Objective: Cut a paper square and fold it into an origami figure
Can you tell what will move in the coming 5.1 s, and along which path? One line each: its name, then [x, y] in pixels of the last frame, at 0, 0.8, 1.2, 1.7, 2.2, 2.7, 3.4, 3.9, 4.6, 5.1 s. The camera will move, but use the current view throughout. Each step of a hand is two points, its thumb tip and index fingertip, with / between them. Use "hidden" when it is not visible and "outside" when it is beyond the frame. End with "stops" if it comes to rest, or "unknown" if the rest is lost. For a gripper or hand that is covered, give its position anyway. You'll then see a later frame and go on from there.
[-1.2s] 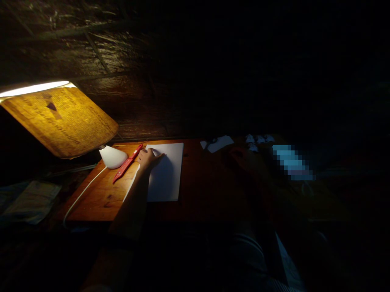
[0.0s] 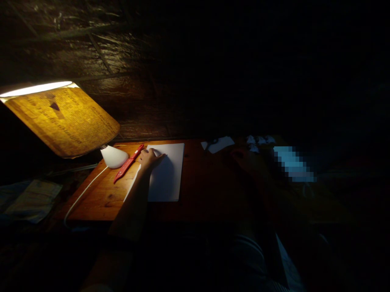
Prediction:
white paper sheet: [159, 170] [159, 170] [159, 170] [159, 170] [159, 170] [159, 170] [159, 170] [163, 170] [176, 160] [192, 161]
left hand: [165, 153]/[154, 152] [165, 154]/[154, 151] [165, 154]/[154, 151] [164, 154]/[154, 151] [164, 154]/[154, 151] [166, 155]/[156, 151] [160, 155]/[152, 146] [150, 144]/[150, 145] [149, 141]/[147, 144] [166, 145]/[163, 147]

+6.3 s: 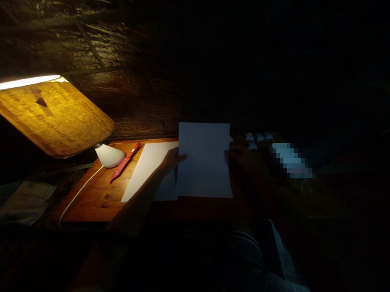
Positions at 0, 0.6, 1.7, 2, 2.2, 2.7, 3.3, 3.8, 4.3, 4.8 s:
white paper sheet: [204, 160] [205, 157] [204, 157] [203, 156] [203, 156] [204, 154] [208, 146] [206, 149] stops
left hand: [189, 156]/[188, 152] [187, 152]/[187, 150] [186, 154]/[177, 139] [186, 152]/[176, 140] [186, 152]/[178, 139] [189, 152]/[185, 146] [190, 153]/[186, 153] [187, 158]/[181, 157] [187, 161]/[183, 154] [187, 162]/[183, 152]
right hand: [225, 150]/[226, 153] [224, 152]/[226, 156] [223, 151]/[219, 147] unknown

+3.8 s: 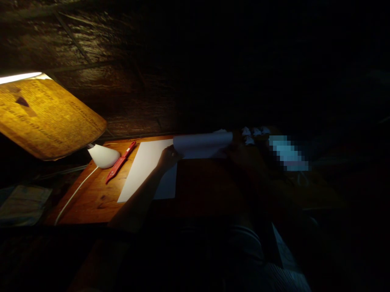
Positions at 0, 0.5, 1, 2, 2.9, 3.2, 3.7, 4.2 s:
white paper sheet: [202, 146] [203, 146] [202, 146] [202, 145] [203, 138] [199, 149] [206, 163] [201, 150]
left hand: [184, 156]/[178, 155] [184, 159]/[180, 152] [184, 160]/[179, 150] [183, 160]/[181, 154] [181, 149]/[178, 148] [176, 148]/[172, 147] [184, 153]/[181, 150] [199, 152]/[193, 148]
right hand: [218, 149]/[223, 150] [221, 150]/[223, 152] [223, 151]/[219, 149] [222, 152]/[221, 146] [219, 154]/[219, 146] [232, 139]/[216, 143] [212, 160]/[208, 152] [207, 156]/[207, 148]

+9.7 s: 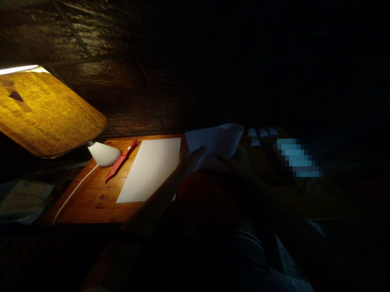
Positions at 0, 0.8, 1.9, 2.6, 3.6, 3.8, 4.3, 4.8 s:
white paper sheet: [213, 146] [213, 146] [213, 146] [211, 152] [215, 170] [215, 170] [213, 168] [210, 162]
left hand: [207, 146]/[204, 146] [208, 145]/[204, 147] [208, 145]/[204, 147] [208, 144]/[204, 146] [212, 157]/[212, 157] [213, 158]/[212, 157] [210, 155]/[208, 151] [207, 151]/[205, 148]
right hand: [213, 153]/[217, 147] [213, 152]/[218, 147] [215, 151]/[218, 147] [213, 153]/[215, 148] [227, 140]/[233, 150] [230, 139]/[236, 150] [223, 144]/[230, 155] [219, 149]/[223, 158]

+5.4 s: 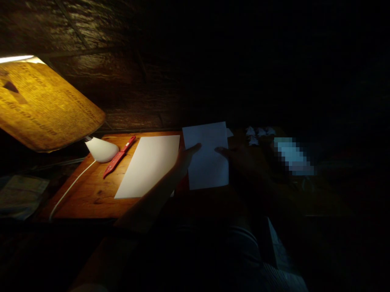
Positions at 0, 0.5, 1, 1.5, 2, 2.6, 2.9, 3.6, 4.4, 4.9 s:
white paper sheet: [207, 156] [204, 152] [201, 149] [197, 146] [196, 144] [194, 142] [192, 141] [190, 140] [199, 148] [210, 161]
left hand: [203, 144]/[199, 141] [200, 142]/[195, 138] [196, 139]/[193, 141] [192, 137]/[189, 139] [189, 135]/[187, 137] [186, 134]/[184, 136] [184, 133]/[182, 136] [181, 132]/[180, 134] [191, 137]/[190, 139] [207, 149]/[205, 149]

